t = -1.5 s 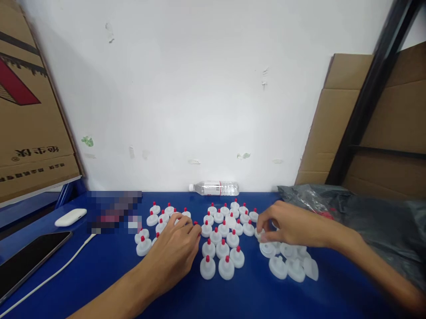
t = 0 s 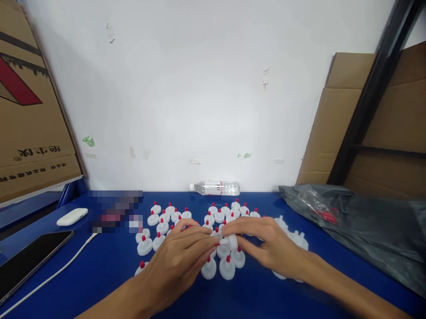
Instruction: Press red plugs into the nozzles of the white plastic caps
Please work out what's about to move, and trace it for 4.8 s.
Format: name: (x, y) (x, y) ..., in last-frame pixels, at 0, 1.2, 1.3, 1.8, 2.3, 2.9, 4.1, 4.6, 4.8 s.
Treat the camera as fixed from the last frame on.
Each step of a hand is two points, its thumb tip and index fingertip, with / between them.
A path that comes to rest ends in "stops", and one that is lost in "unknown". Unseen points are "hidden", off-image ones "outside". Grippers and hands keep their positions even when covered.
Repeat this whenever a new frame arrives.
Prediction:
white plastic nozzle cap: (230, 241) (233, 237) (238, 226) (250, 241) stops
white plastic nozzle cap: (273, 247) (273, 247) (273, 247) (273, 247) (273, 247) (269, 240) (260, 242) (244, 236) (238, 252)
small red plug: (220, 237) hidden hidden (249, 233) stops
left hand: (210, 246)/(224, 244) (207, 233)/(212, 224) (202, 232)/(205, 218) (188, 232)/(189, 228) (183, 229)/(190, 232) (192, 231)/(196, 235) (205, 234)/(212, 233) (208, 242)/(220, 239) (215, 253)/(228, 250)
right hand: (236, 238)/(220, 236) (236, 236)/(219, 227) (242, 224)/(228, 221) (248, 238)/(248, 236) (270, 234)/(270, 233) (274, 247)/(274, 239) (249, 244)/(274, 251) (239, 243)/(228, 229) (232, 268)/(232, 247)

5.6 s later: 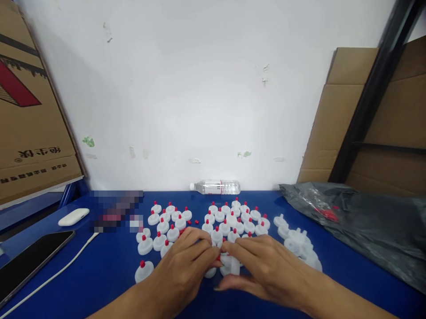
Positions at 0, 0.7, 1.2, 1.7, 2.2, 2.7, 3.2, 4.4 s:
white plastic nozzle cap: (231, 264) (233, 277) (231, 277) (232, 275) (261, 228) (265, 244) stops
white plastic nozzle cap: (279, 268) (279, 268) (279, 268) (279, 268) (279, 268) (279, 268) (277, 265) (237, 261)
small red plug: (219, 258) hidden hidden hidden (259, 224) (266, 235) stops
left hand: (217, 258)/(223, 265) (216, 266)/(218, 291) (214, 273)/(216, 291) (214, 266)/(214, 286) (191, 244)/(203, 222) (185, 235)/(198, 229) (187, 231)/(202, 226) (216, 251)/(229, 256)
right hand: (222, 292)/(224, 256) (223, 266)/(234, 272) (219, 267)/(232, 274) (218, 269)/(230, 270) (252, 221)/(259, 220) (258, 242)/(263, 241) (283, 273)/(275, 257) (238, 278)/(232, 255)

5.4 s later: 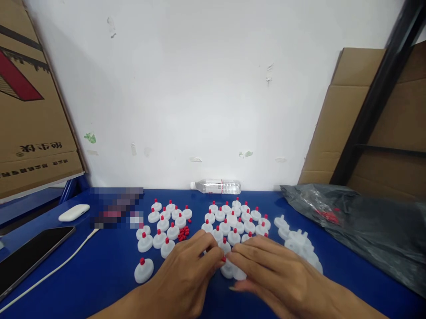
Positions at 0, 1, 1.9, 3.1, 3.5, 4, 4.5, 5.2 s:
white plastic nozzle cap: (236, 269) (251, 242) (259, 258) stops
white plastic nozzle cap: (280, 222) (280, 222) (280, 222) (278, 221) (269, 199) (240, 237) (236, 250) (237, 256)
small red plug: (224, 259) (247, 236) (260, 248) stops
small red plug: hidden hidden hidden hidden hidden hidden (222, 245) (250, 225)
left hand: (212, 259)/(221, 271) (193, 224)/(198, 218) (195, 231)/(195, 228) (194, 229)/(197, 235) (203, 229)/(206, 231) (211, 240)/(224, 237) (218, 249)/(228, 247) (216, 253)/(221, 269)
right hand: (240, 281)/(227, 258) (252, 239)/(248, 238) (276, 212)/(278, 212) (278, 221)/(280, 219) (268, 203)/(269, 197) (243, 246)/(235, 226) (238, 263)/(231, 239) (241, 265)/(231, 248)

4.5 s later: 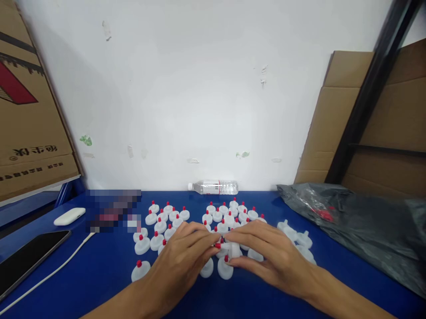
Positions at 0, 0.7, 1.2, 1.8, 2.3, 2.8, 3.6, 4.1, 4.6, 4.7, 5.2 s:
white plastic nozzle cap: (231, 250) (232, 256) (261, 219) (270, 258) stops
white plastic nozzle cap: (288, 246) (288, 246) (288, 246) (287, 245) (286, 245) (264, 218) (232, 254) (229, 262) (228, 264) (229, 265) (231, 257)
small red plug: (218, 245) (245, 225) (263, 211) (272, 249) stops
left hand: (214, 249)/(224, 247) (212, 254)/(216, 270) (186, 227)/(186, 228) (184, 232)/(183, 238) (182, 230)/(183, 238) (194, 227)/(200, 230) (214, 251)/(222, 247) (213, 253)/(216, 270) (215, 258)/(218, 278) (216, 258)/(220, 279) (217, 254)/(217, 267)
right hand: (234, 263)/(227, 239) (236, 265)/(226, 248) (261, 218)/(263, 219) (271, 254)/(269, 251) (286, 250)/(280, 240) (269, 224)/(264, 216) (236, 266)/(227, 249) (239, 272)/(229, 256) (242, 274)/(228, 259) (242, 274)/(228, 259) (241, 266)/(227, 254)

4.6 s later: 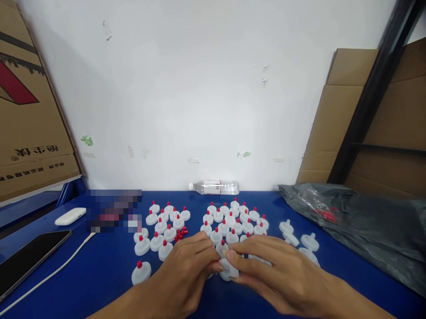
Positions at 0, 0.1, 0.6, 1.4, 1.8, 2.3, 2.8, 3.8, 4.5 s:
white plastic nozzle cap: (230, 267) (230, 267) (232, 259) (259, 220) (256, 229) (255, 229) (256, 231) (259, 226) (264, 231)
white plastic nozzle cap: (291, 239) (291, 239) (291, 239) hidden hidden hidden hidden hidden (284, 230)
small red plug: hidden hidden hidden (253, 215) (252, 221) (251, 220) (252, 221) hidden (266, 225)
left hand: (216, 260)/(219, 281) (216, 260)/(221, 282) (218, 256)/(218, 269) (183, 231)/(183, 236) (181, 231)/(183, 238) (188, 234)/(185, 240) (191, 236)/(189, 241) (193, 236)/(194, 244) (198, 233)/(203, 237)
right hand: (243, 277)/(230, 261) (244, 277)/(230, 261) (242, 268)/(229, 256) (254, 218)/(254, 218) (252, 225)/(251, 225) (252, 223)/(254, 229) (252, 224)/(253, 227) (251, 225)/(251, 223) (280, 224)/(277, 224)

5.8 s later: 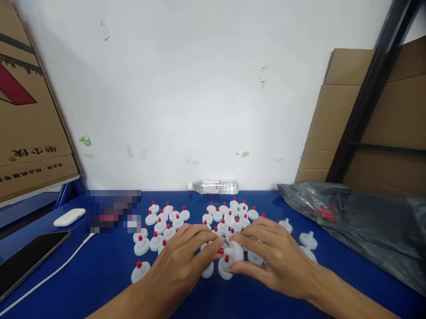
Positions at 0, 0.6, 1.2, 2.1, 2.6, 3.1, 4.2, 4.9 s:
white plastic nozzle cap: (234, 253) (232, 260) (247, 221) (248, 269) (246, 275) (246, 275) (246, 275) hidden
white plastic nozzle cap: (285, 226) (285, 226) (285, 226) (285, 226) (285, 226) hidden (231, 259) (227, 269)
small red plug: (220, 251) (220, 259) (231, 260) (244, 261) (248, 263) (248, 263) (248, 263) hidden
left hand: (214, 255)/(226, 249) (209, 260)/(219, 277) (179, 218)/(189, 220) (181, 235)/(183, 243) (184, 234)/(185, 242) (196, 232)/(195, 240) (217, 259)/(224, 259) (213, 261)/(216, 281)
right hand: (232, 270)/(231, 245) (229, 274)/(231, 247) (250, 228)/(242, 218) (245, 268)/(245, 265) (263, 210)/(264, 209) unknown

